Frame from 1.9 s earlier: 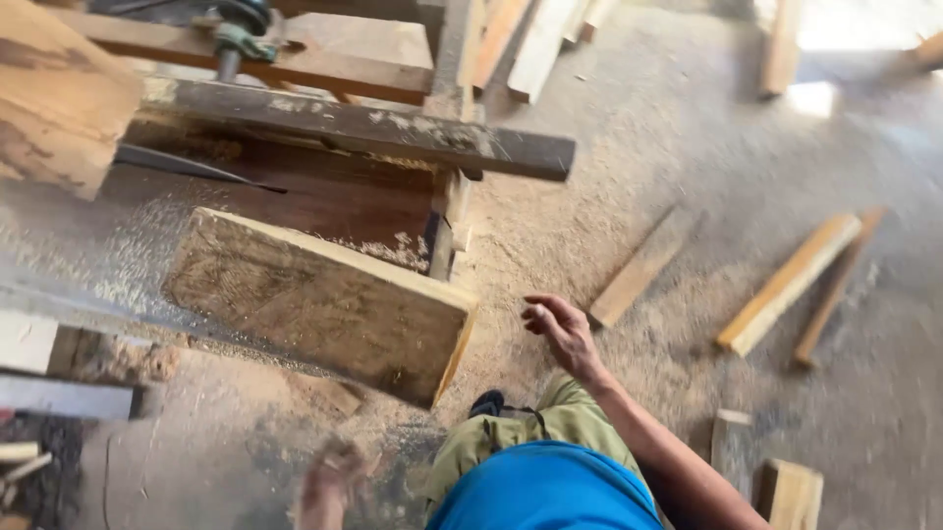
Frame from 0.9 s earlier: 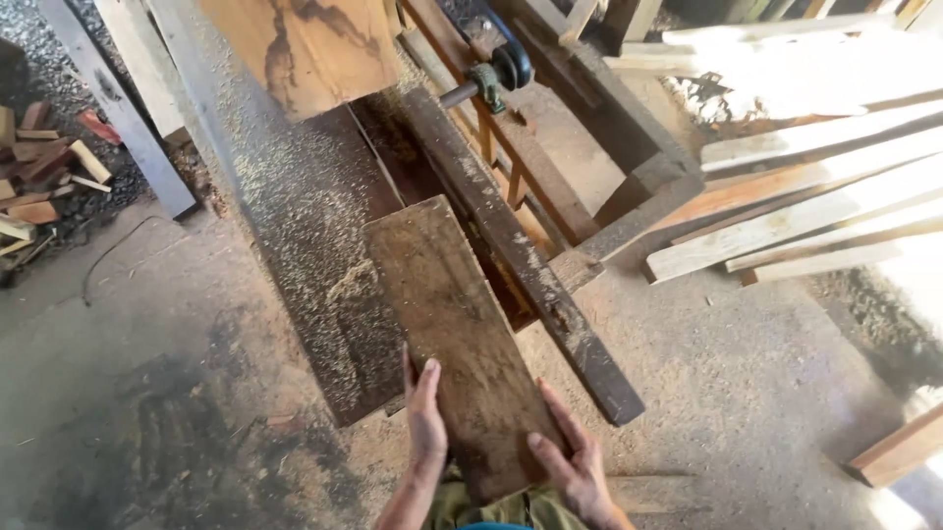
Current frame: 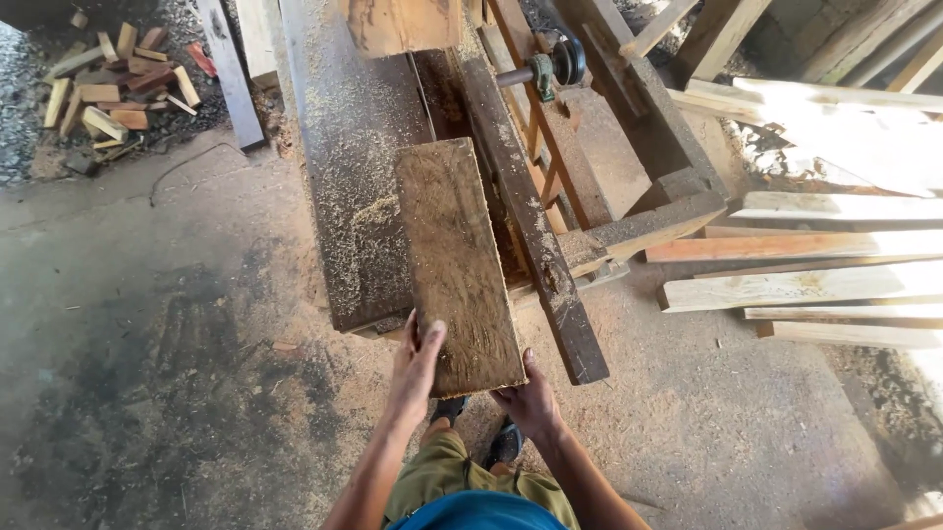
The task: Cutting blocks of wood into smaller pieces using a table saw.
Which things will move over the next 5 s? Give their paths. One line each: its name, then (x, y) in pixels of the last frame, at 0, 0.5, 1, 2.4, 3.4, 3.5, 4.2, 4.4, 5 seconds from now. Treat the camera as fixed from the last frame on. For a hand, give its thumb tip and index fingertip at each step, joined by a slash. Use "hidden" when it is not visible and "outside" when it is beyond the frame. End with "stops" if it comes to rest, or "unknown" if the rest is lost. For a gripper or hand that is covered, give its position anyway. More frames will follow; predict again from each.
thick rectangular wood block: (458, 265) (369, 301) (349, 282) (392, 261) (383, 203) (376, 195) (376, 184) (377, 190) (375, 177)
left hand: (440, 326)/(417, 306) (335, 376)/(342, 367) (296, 330)/(328, 328) (343, 280)/(343, 286) (355, 219)/(332, 218) (350, 213)/(323, 213) (349, 196)/(317, 199) (348, 193)/(316, 196) (343, 183)/(313, 187)
right hand: (532, 354)/(506, 361) (442, 344)/(460, 317) (477, 315)/(462, 310) (457, 344)/(481, 311) (430, 267)/(463, 237) (426, 262)/(458, 232) (416, 246)/(454, 219) (410, 259)/(462, 242) (380, 260)/(428, 251)

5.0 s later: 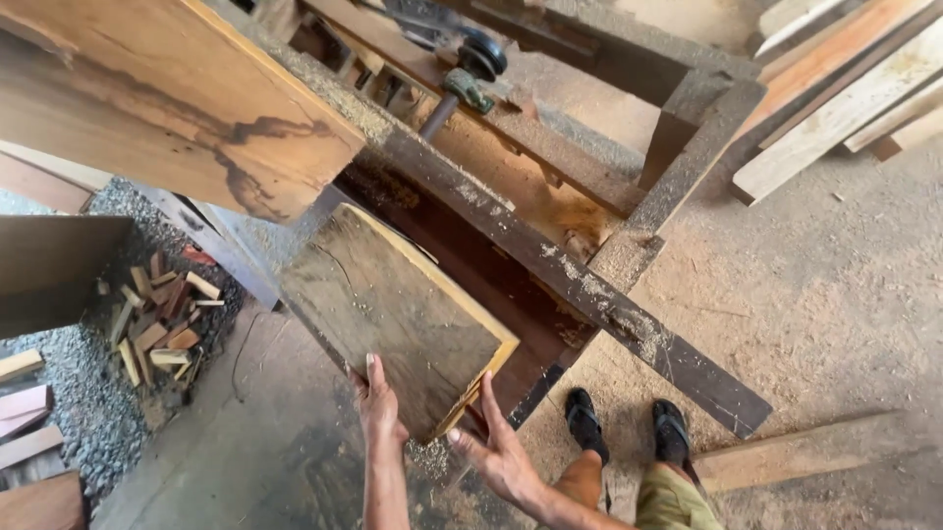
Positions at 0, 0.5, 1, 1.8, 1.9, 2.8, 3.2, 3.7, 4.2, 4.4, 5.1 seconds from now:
thick rectangular wood block: (398, 321) (396, 314) (393, 317) (383, 303) (384, 302) (367, 288) (366, 283) (367, 274) (359, 270) (356, 268) (350, 262)
left hand: (374, 352)/(349, 362) (364, 349)/(340, 363) (365, 347)/(339, 358) (362, 336)/(335, 349) (363, 333)/(333, 346) (344, 316)/(320, 325) (343, 307)/(319, 318) (337, 298)/(320, 314) (328, 293)/(310, 309) (327, 293)/(309, 308) (322, 284)/(302, 302)
right hand: (457, 433)/(494, 371) (438, 434)/(481, 371) (440, 434)/(481, 368) (427, 422)/(472, 357) (426, 419)/(471, 355) (400, 394)/(446, 336) (399, 382)/(445, 328) (396, 372)/(443, 320) (388, 364)/(432, 314) (385, 364)/(431, 313) (375, 355)/(424, 304)

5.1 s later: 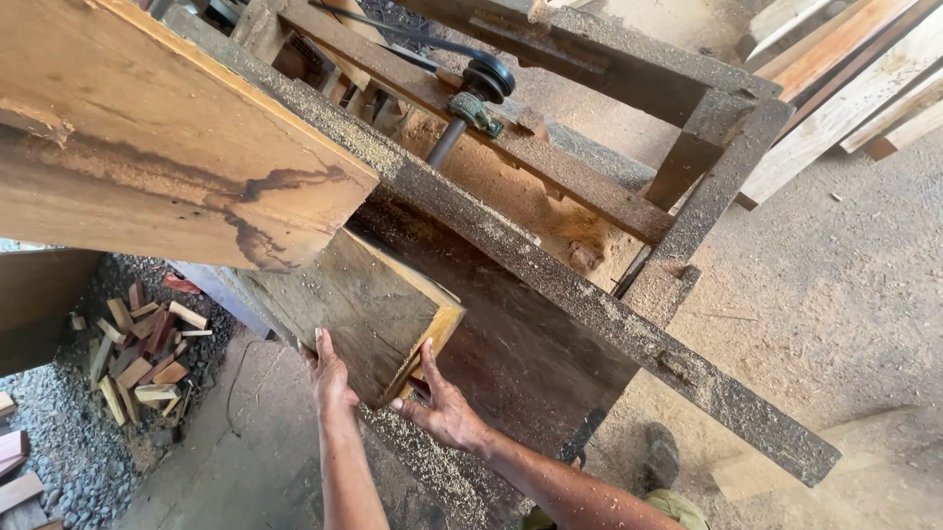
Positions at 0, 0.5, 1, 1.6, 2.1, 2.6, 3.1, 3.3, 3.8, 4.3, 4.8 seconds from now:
thick rectangular wood block: (351, 302) (345, 301) (338, 293) (333, 286) (327, 285) (329, 284) (333, 286) (335, 289) (327, 285) (313, 279) (261, 216)
left hand: (321, 327)/(297, 346) (314, 321)/(289, 339) (305, 313)/(283, 332) (297, 303)/(274, 324) (289, 298)/(265, 317) (291, 291)/(268, 311) (295, 286)/(268, 302) (295, 284)/(266, 296) (288, 274)/(263, 283) (272, 255)/(250, 268) (249, 236)/(229, 249)
right hand: (394, 405)/(435, 340) (383, 394)/(425, 335) (373, 383)/(416, 326) (365, 370)/(408, 315) (355, 365)/(400, 310) (351, 356)/(397, 301) (352, 347)/(398, 293) (351, 343)/(397, 292) (343, 331)/(389, 278) (326, 310)/(372, 258) (307, 288)/(345, 242)

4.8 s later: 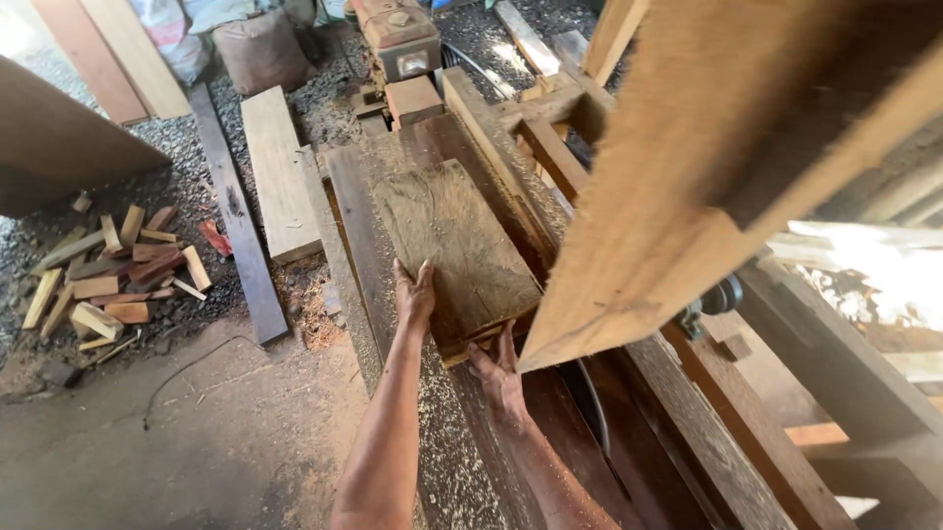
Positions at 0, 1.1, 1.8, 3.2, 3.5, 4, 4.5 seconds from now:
thick rectangular wood block: (454, 253) (401, 246) outside outside outside outside outside
left hand: (426, 261)/(391, 257) (354, 303)/(364, 305) unknown
right hand: (467, 345)/(508, 320) (457, 302)/(462, 285) outside outside outside outside outside

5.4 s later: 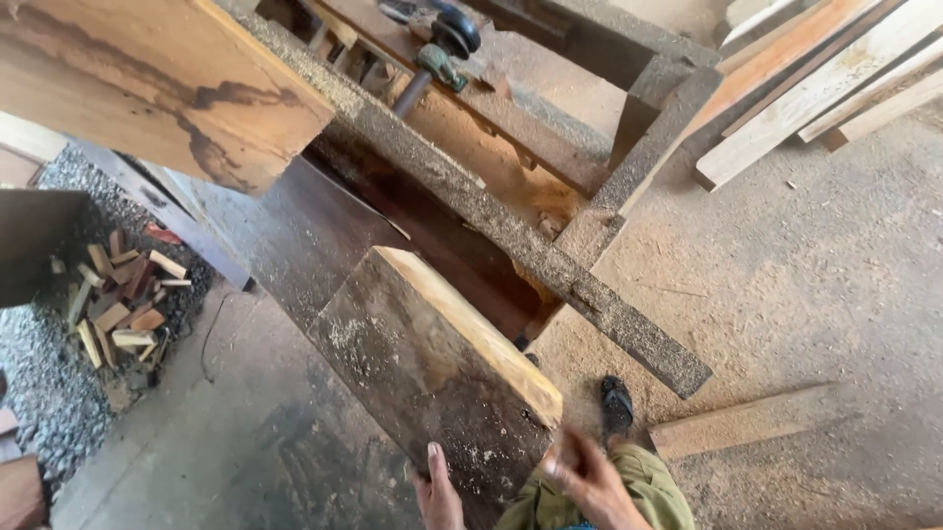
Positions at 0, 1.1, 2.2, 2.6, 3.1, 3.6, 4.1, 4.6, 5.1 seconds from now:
thick rectangular wood block: (438, 380) (388, 332) (358, 298) (348, 286) (334, 268) (322, 250) (305, 236) (250, 205) (224, 170)
left hand: (426, 442)/(418, 452) (378, 391)/(360, 389) (350, 353)/(334, 353) (335, 335)/(318, 338) (320, 307)/(312, 311) (304, 281)/(295, 286) (273, 256)/(265, 265) (245, 245)/(257, 251) (221, 210)/(207, 223)
right hand: (556, 452)/(568, 420) (480, 406)/(501, 373) (445, 360)/(470, 333) (425, 342)/(454, 318) (405, 315)/(436, 294) (383, 288)/(415, 284) (348, 257)/(386, 257) (300, 225)/(323, 220) (298, 220)/(340, 193)

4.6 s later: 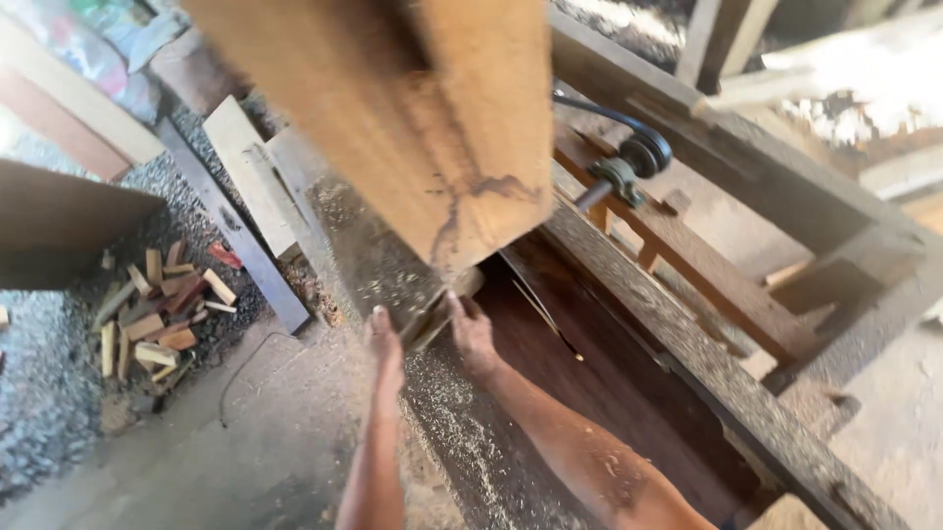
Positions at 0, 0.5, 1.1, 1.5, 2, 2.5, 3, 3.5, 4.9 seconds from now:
thick rectangular wood block: (395, 269) (383, 230) (371, 235) (368, 241) (461, 459) outside outside outside outside
left hand: (381, 311)/(381, 315) (370, 270)/(343, 275) (320, 162)/(297, 157) (309, 187)/(301, 188) (360, 423)/(314, 417) outside outside outside outside
right hand: (445, 304)/(456, 298) (446, 300)/(485, 277) (381, 342)/(427, 294) (395, 365)/(433, 309) outside (687, 483)/(666, 453) outside outside outside

